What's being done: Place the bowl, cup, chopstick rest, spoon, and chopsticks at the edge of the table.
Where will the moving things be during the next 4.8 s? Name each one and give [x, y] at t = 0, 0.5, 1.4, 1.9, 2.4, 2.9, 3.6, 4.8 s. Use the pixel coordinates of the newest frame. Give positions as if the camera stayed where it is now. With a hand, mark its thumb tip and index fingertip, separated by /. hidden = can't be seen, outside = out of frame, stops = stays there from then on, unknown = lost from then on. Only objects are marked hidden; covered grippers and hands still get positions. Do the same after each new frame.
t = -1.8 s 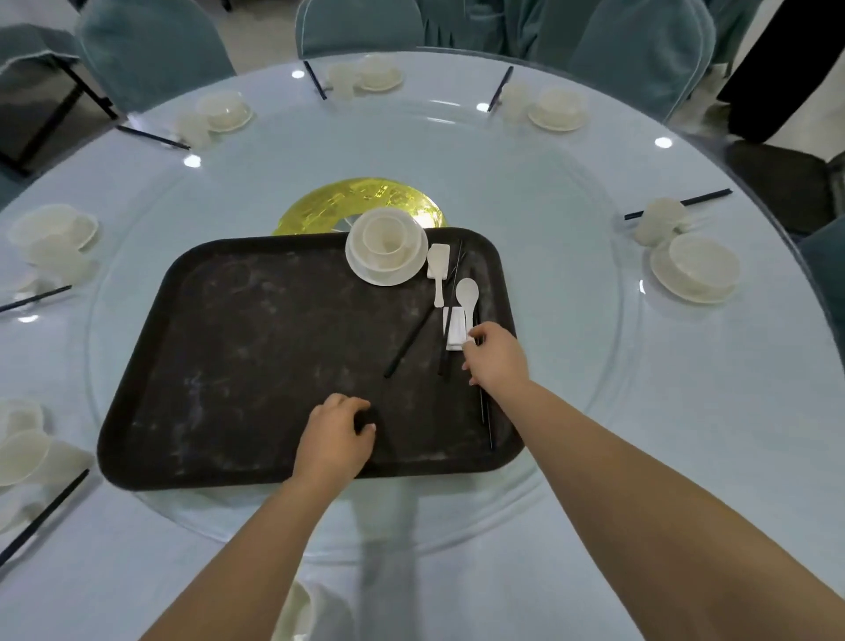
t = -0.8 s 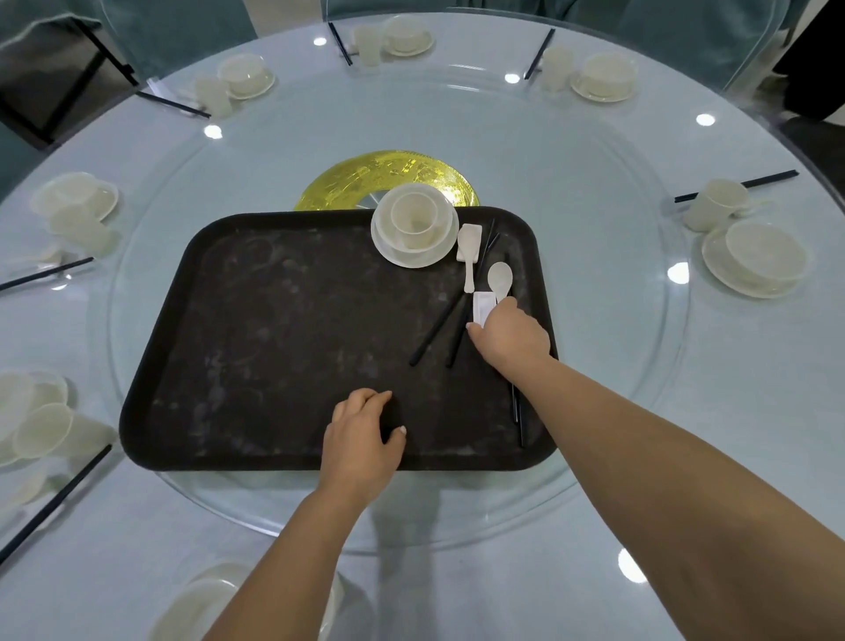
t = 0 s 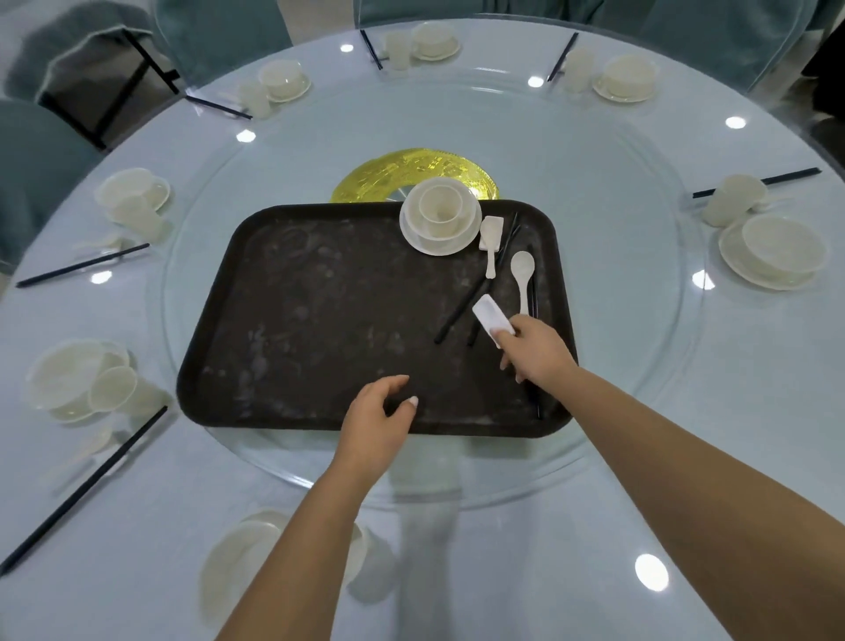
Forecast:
white chopstick rest: [492, 320] [395, 506] [359, 632] [363, 618] [366, 617] [375, 614] stops
white soup spoon: [523, 275] [523, 275] [523, 275] [523, 275] [523, 275] [523, 275] [523, 275] [485, 312]
left hand: [411, 395]/[406, 373] [352, 493]/[353, 481] outside outside/[330, 634] outside/[331, 622] [295, 525]/[308, 508] [446, 395]/[443, 384] [448, 418]/[442, 400]
right hand: [498, 327]/[504, 344] [403, 524]/[411, 530] [389, 623]/[395, 615] [393, 609]/[398, 609] [398, 615]/[401, 601] [463, 517]/[463, 510] [531, 332]/[528, 322] [489, 350]/[493, 366]

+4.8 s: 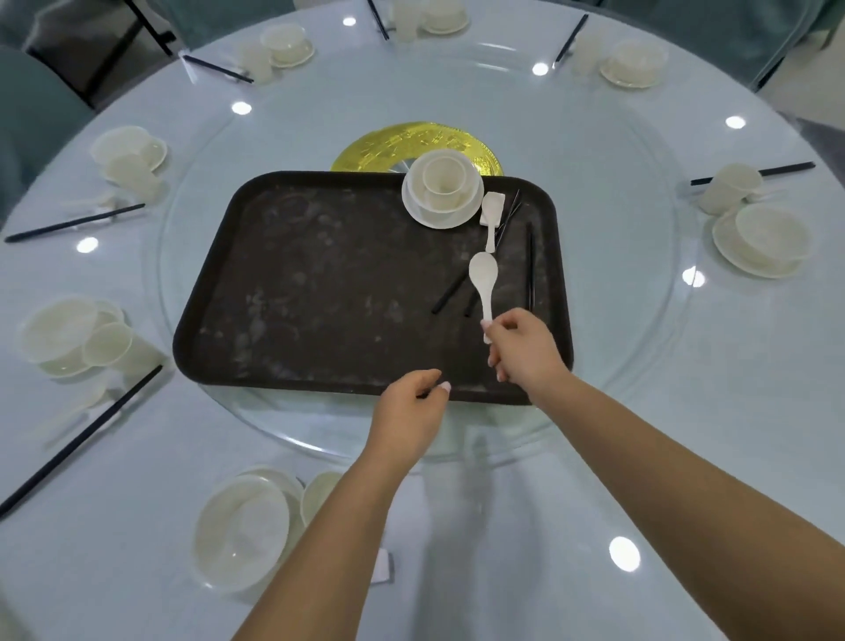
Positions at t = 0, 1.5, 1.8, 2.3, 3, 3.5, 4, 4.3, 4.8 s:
white soup spoon: [485, 283] [345, 566] [345, 564] [349, 559] [348, 585] stops
left hand: [444, 381]/[439, 366] [339, 625]/outside [339, 631]/outside [338, 627]/outside [270, 578]/[283, 581] [364, 432]/[373, 433] [436, 343]/[439, 346] [437, 351]/[445, 351] [448, 359]/[460, 352]
right hand: [486, 319]/[490, 334] [348, 615]/[347, 638] [347, 612]/outside [346, 615]/outside [382, 551]/[377, 566] [494, 389]/[486, 399] [530, 325]/[538, 331] [517, 328]/[529, 337] [511, 333]/[522, 342]

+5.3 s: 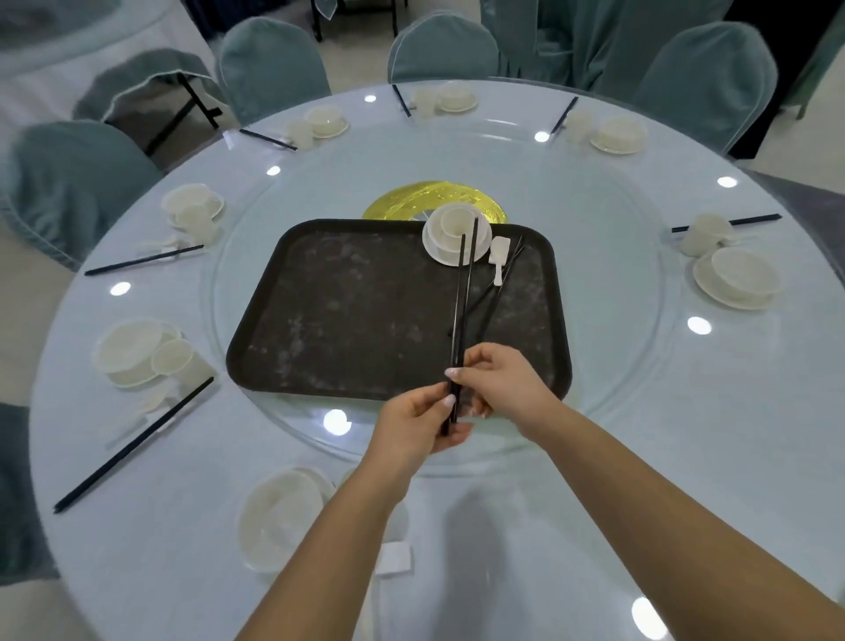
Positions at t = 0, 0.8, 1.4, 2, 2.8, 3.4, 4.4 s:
pair of black chopsticks: [461, 328] [420, 457] [415, 520] [409, 599] [409, 613] stops
left hand: [451, 399]/[464, 388] [415, 565]/[416, 539] [419, 634]/[422, 610] [391, 624]/[391, 622] [402, 637]/[399, 632] [387, 636]/[398, 625] [389, 633]/[402, 615]
right hand: [449, 369]/[457, 374] [409, 432]/[410, 441] [402, 511]/[399, 517] [399, 589]/[397, 604] [403, 604]/[407, 619] [404, 609]/[407, 616] [403, 608]/[410, 613]

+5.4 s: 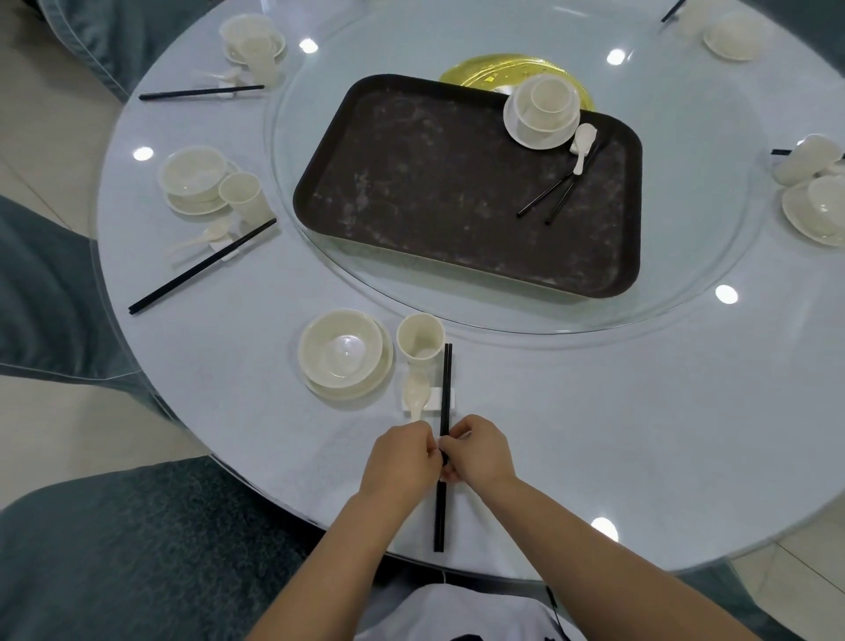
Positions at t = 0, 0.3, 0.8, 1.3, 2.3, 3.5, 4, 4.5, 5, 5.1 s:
left hand: [427, 443]/[429, 454] [427, 444]/[429, 452] [414, 422]/[412, 431] [404, 422]/[395, 416] [409, 408]/[408, 418] [425, 420]/[409, 415] [420, 428]/[409, 412] [420, 423]/[408, 410] [400, 391]/[385, 397] [390, 370]/[382, 385]
right hand: [449, 446]/[451, 445] [448, 443]/[450, 443] [446, 443]/[449, 443] [446, 442]/[449, 443] [446, 441]/[449, 443] [447, 441]/[450, 442] [444, 441]/[449, 442] [444, 439]/[449, 440] [451, 422]/[464, 438] [475, 402]/[483, 418]

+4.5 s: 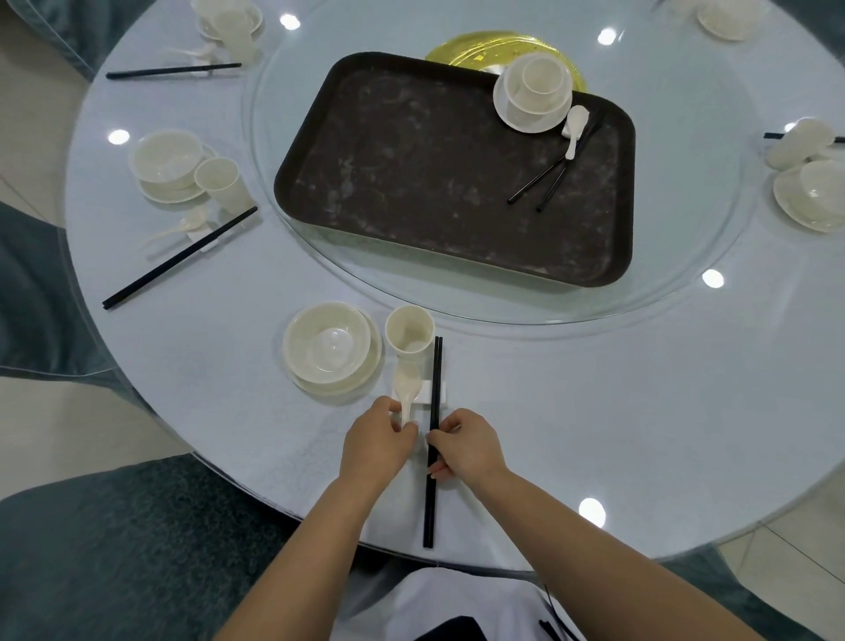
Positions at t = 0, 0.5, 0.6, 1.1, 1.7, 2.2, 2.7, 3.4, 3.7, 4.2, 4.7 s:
pair of black chopsticks: [433, 443] [431, 419] stops
left hand: [410, 417]/[398, 404] [389, 386]/[374, 391] [379, 365]/[371, 380] [447, 265]/[444, 287] [602, 271]/[587, 296] outside outside outside outside outside outside
right hand: [435, 433]/[440, 434] [442, 415]/[455, 432] [466, 396]/[474, 411] [523, 298]/[535, 258] [616, 312]/[643, 281] outside/[825, 441] outside outside outside outside outside

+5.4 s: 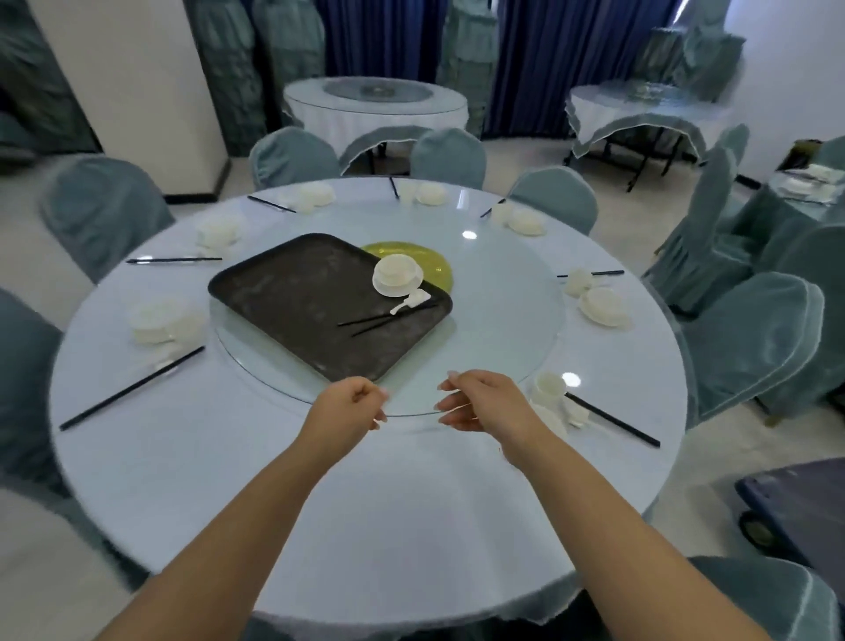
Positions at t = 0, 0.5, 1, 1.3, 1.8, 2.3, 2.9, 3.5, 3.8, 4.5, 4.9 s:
white bowl on saucer: [397, 278] [397, 278] [397, 278] [397, 278] [396, 276] [378, 262] [274, 360] [241, 421] [227, 418] [202, 396] [202, 396]
small white cup: [397, 268] [397, 268] [397, 268] [397, 268] [394, 271] [377, 262] [277, 369] [261, 434] [254, 438] [248, 436] [285, 392]
left hand: [382, 388]/[384, 405] [343, 336]/[342, 350] [347, 305]/[345, 311] [348, 297]/[350, 297] [379, 282]/[378, 276] [363, 271]/[363, 263] [255, 380]/[259, 365] [239, 452]/[237, 435] [233, 456]/[230, 437] [235, 447]/[238, 432] [267, 407]/[273, 392]
right hand: [452, 372]/[441, 391] [426, 326]/[417, 336] [424, 298]/[418, 300] [441, 290]/[431, 284] [419, 269]/[416, 276] [405, 260]/[401, 257] [310, 375]/[300, 367] [286, 448]/[285, 432] [281, 451]/[285, 436] [267, 439]/[265, 424] [296, 400]/[291, 381]

